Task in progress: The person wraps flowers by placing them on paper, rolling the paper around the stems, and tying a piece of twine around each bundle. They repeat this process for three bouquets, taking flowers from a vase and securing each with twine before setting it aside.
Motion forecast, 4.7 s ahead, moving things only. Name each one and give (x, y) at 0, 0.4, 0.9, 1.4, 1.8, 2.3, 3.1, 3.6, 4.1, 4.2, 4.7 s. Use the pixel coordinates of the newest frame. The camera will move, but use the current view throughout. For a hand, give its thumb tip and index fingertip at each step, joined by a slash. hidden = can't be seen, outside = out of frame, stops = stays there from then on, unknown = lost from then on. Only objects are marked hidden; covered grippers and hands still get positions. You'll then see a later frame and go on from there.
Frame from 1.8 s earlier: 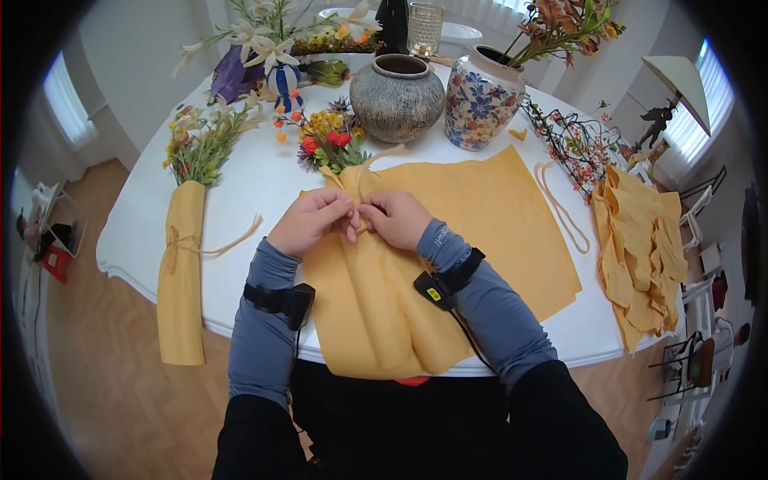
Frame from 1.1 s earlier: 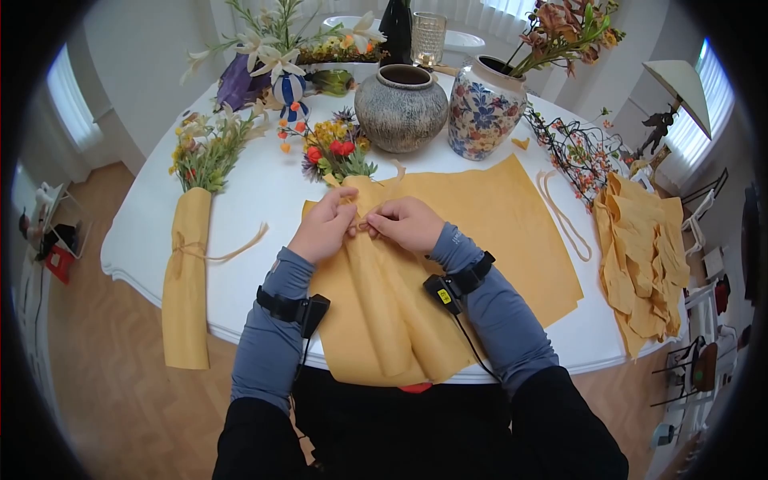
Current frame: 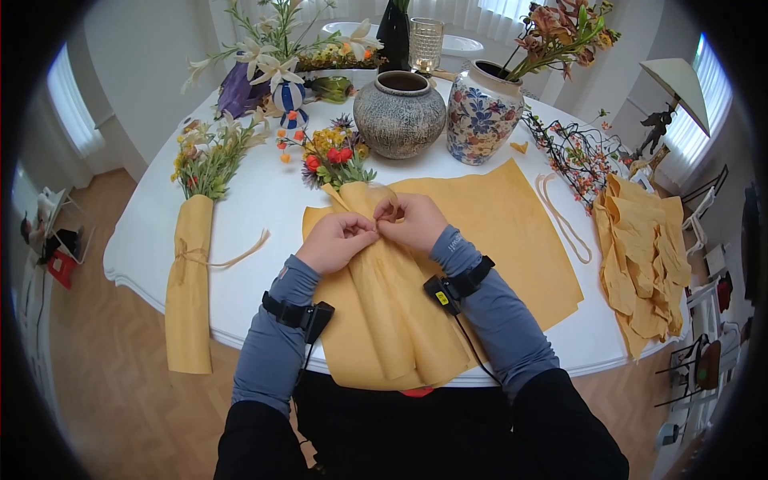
paper-wrapped bouquet of red and yellow flowers: (382, 258) (382, 258) (383, 257) (388, 255) (388, 256) (389, 233) (316, 263) (241, 253) stops
piece of tan twine: (377, 229) (380, 223) (380, 224) (388, 234) (381, 236) (382, 219) (314, 243) (243, 235) (248, 240) stops
yellow wrapping paper sheet with curled edge: (482, 246) (482, 246) (482, 246) (482, 246) (482, 246) (482, 246) (482, 246) (474, 265) (473, 271) (477, 273) (489, 261)
flat yellow wrapping paper sheet: (442, 280) (442, 280) (442, 280) (442, 280) (442, 280) (442, 280) (442, 280) (442, 280) (445, 276) (447, 278) (457, 266)
left hand: (373, 234)/(374, 235) (371, 228)/(374, 233) (370, 230)/(370, 230) (357, 240)/(352, 250) (360, 247)/(355, 253) (358, 256)/(357, 249) (344, 297)/(329, 256) (248, 269)/(234, 245) (329, 293)/(310, 271) (347, 289)/(327, 270) (349, 247)/(326, 228)
right hand: (382, 228)/(379, 220) (380, 222)/(381, 215) (378, 224)/(386, 215) (412, 228)/(421, 223) (383, 247)/(402, 248) (387, 234)/(378, 218) (340, 264)/(331, 242) (409, 289)/(414, 248) (468, 280)/(473, 245) (473, 283)/(480, 248) (460, 278)/(448, 258)

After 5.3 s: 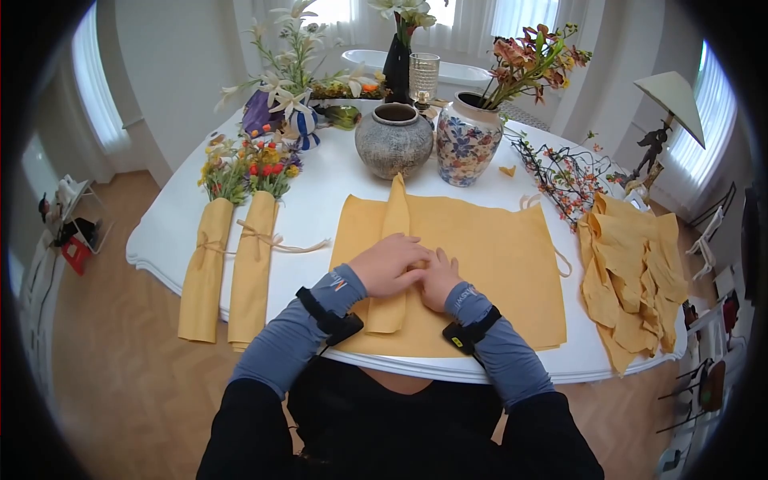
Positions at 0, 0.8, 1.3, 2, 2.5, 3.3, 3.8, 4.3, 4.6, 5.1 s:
yellow wrapping paper sheet with curled edge: (456, 268) (454, 273) (444, 272) (439, 266) (441, 268) (436, 272) (449, 268) (435, 270) (439, 271) (441, 275)
bunch of pink and yellow flowers: (523, 67) (523, 67) (523, 67) (515, 61) (528, 39) (349, 102) (338, 188) (347, 205) (345, 210) (342, 212)
left hand: (418, 274)/(423, 259) (362, 226)/(356, 213) (368, 227)/(363, 225) (368, 226)/(360, 225) (362, 226)/(356, 225) (357, 228)/(348, 220) (361, 234)/(347, 231) (333, 258)/(330, 259) (332, 258)/(330, 258) (329, 255)/(326, 249)
right hand: (425, 286)/(407, 264) (431, 281)/(416, 256) (484, 109)/(517, 118) (471, 95)/(489, 92) (490, 67)/(496, 66) (382, 159)/(387, 151) (352, 237)/(367, 230) (351, 244)/(360, 229) (347, 238)/(358, 221) (364, 287)/(385, 258)

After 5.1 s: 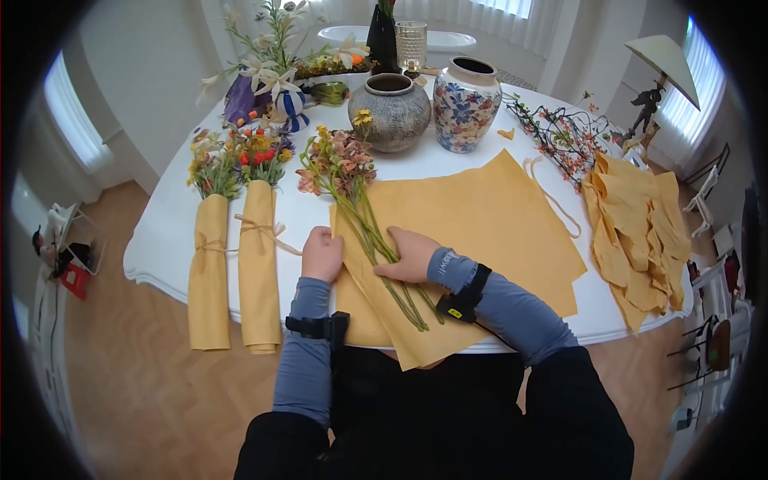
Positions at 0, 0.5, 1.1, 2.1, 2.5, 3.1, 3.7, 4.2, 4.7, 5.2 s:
yellow wrapping paper sheet with curled edge: (456, 246) (459, 240) (470, 237) (454, 239) (454, 239) (456, 239) (456, 237) (459, 237) (446, 228) (439, 233)
bunch of pink and yellow flowers: (350, 192) (361, 190) (357, 169) (343, 170) (343, 174) (349, 168) (342, 166) (339, 161) (358, 151) (344, 163)
left hand: (336, 238)/(332, 232) (350, 224)/(344, 210) (394, 220)/(390, 205) (375, 211)/(340, 203) (382, 214)/(344, 202) (378, 215)/(342, 191) (373, 212)/(347, 200) (369, 185)/(351, 197) (367, 185)/(385, 180) (364, 194)/(361, 187)
right hand: (379, 267)/(396, 234) (390, 272)/(388, 247) (400, 243)/(403, 257) (402, 261)/(418, 265) (404, 263)/(419, 264) (409, 267)/(419, 264) (388, 271)/(400, 258) (401, 257)/(391, 251) (405, 247)/(388, 242) (400, 261)/(399, 260)

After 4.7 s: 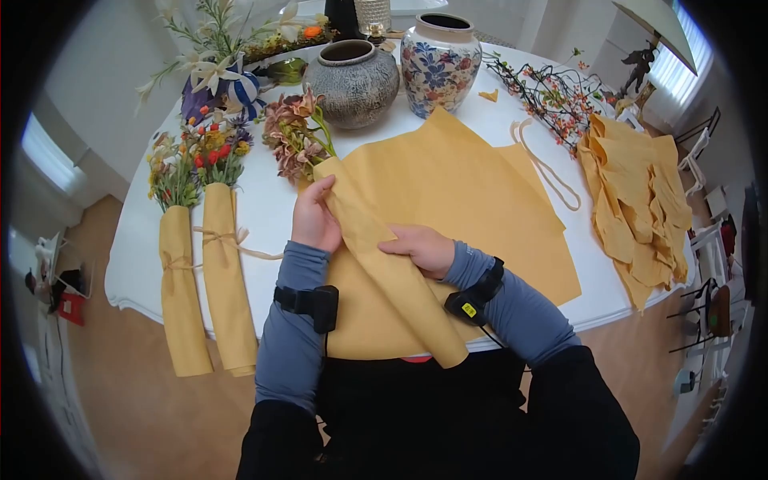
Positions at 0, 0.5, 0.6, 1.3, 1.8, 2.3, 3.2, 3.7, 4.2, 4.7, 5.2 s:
yellow wrapping paper sheet with curled edge: (426, 216) (419, 220) (418, 219) (419, 217) (425, 219) (413, 223) (407, 228) (385, 219) (386, 216) (380, 224) (375, 231)
bunch of pink and yellow flowers: (302, 140) (282, 157) (283, 154) (275, 156) (281, 155) (290, 121) (291, 146) (276, 134) (276, 134) (277, 146) (279, 141)
left hand: (327, 175)/(348, 165) (327, 184)/(323, 176) (327, 183)/(324, 174) (332, 186)/(335, 178) (340, 189)/(333, 180) (311, 174)/(332, 162) (334, 189)/(326, 174) (298, 174)/(318, 157) (324, 173)/(336, 163) (329, 175)/(326, 170) (308, 171)/(337, 157)
right hand: (379, 244)/(360, 238) (375, 260)/(376, 256) (374, 259)/(372, 255) (375, 267)/(367, 257) (378, 271)/(375, 253) (380, 262)/(361, 262) (374, 276)/(378, 261) (381, 268)/(358, 258) (385, 279)/(368, 261) (385, 278)/(382, 254) (385, 266)/(361, 253)

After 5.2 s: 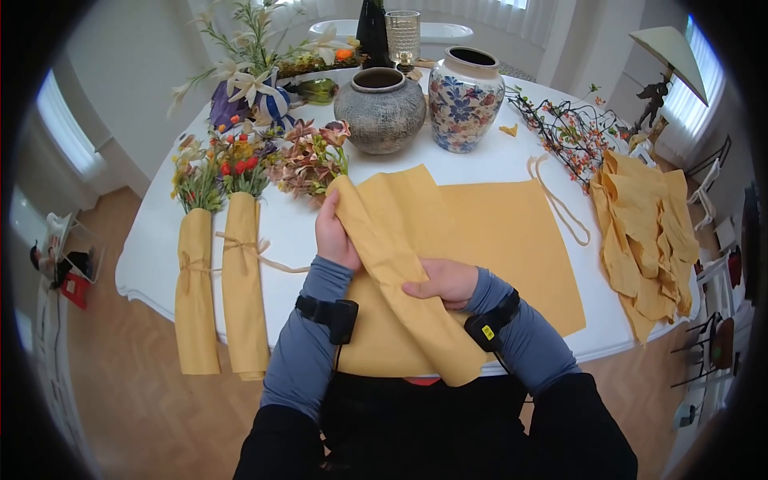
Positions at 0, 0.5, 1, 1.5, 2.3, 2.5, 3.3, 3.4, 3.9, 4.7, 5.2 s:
yellow wrapping paper sheet with curled edge: (396, 254) (393, 265) (400, 266) (398, 261) (401, 279) (408, 278) (396, 278) (397, 279) (400, 279) (400, 270) (397, 277)
bunch of pink and yellow flowers: (312, 161) (307, 169) (316, 172) (305, 159) (318, 166) (323, 162) (328, 150) (327, 151) (318, 168) (305, 152) (303, 164)
left hand: (336, 192)/(365, 181) (356, 200)/(365, 194) (368, 205)/(362, 199) (335, 192)/(360, 182) (366, 204)/(362, 201) (345, 194)/(364, 188) (365, 202)/(375, 195) (364, 201)/(371, 194) (362, 207)/(358, 194) (326, 189)/(349, 175) (357, 199)/(361, 194)
right hand: (403, 288)/(380, 274) (401, 308)/(391, 291) (397, 300)/(395, 275) (400, 291)/(381, 270) (391, 292)/(395, 267) (400, 287)/(390, 265) (399, 293)/(389, 279) (402, 286)/(401, 264) (395, 291)/(405, 260) (405, 279)/(394, 250) (406, 280)/(393, 261)

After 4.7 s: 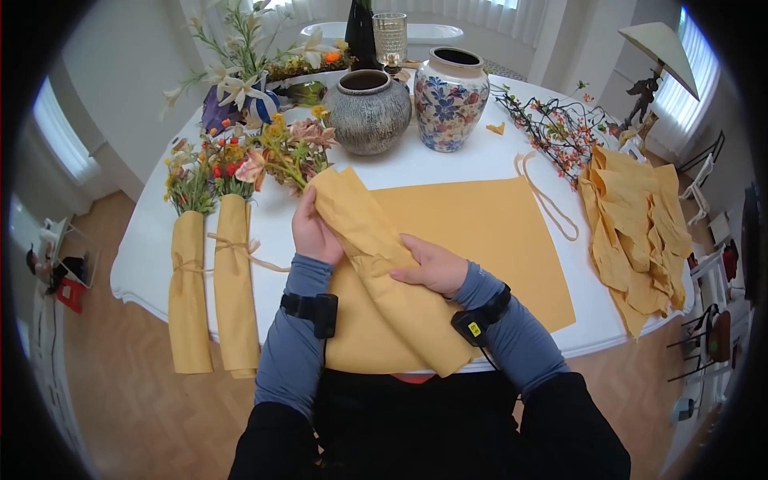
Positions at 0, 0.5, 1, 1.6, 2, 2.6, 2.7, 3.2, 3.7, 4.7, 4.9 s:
yellow wrapping paper sheet with curled edge: (385, 266) (383, 274) (384, 277) (383, 279) (385, 277) (384, 280) (381, 280) (386, 280) (383, 280) (404, 270) (405, 271)
bunch of pink and yellow flowers: (292, 154) (290, 165) (292, 169) (292, 172) (280, 173) (285, 169) (285, 169) (286, 168) (298, 165) (319, 164) (318, 166)
piece of tan twine: (547, 198) (547, 198) (547, 198) (547, 198) (547, 198) (539, 186) (541, 178) (439, 219) (479, 231) (365, 257) (356, 258)
left hand: (313, 188)/(335, 175) (343, 198)/(347, 193) (345, 196)/(345, 192) (336, 194)/(334, 189) (333, 194)/(329, 188) (338, 195)/(332, 187) (337, 195)/(334, 187) (334, 195)/(347, 193) (344, 197)/(353, 194) (342, 222)/(337, 249) (292, 238)/(304, 267)
right hand: (389, 275)/(379, 247) (391, 276)/(379, 258) (393, 298)/(390, 281) (434, 327)/(419, 304) (482, 318)/(469, 306) (550, 204)/(552, 205) (552, 190)/(555, 192) (403, 216)/(405, 223) (361, 259)/(357, 257) (387, 255)/(396, 246) (387, 256)/(406, 245)

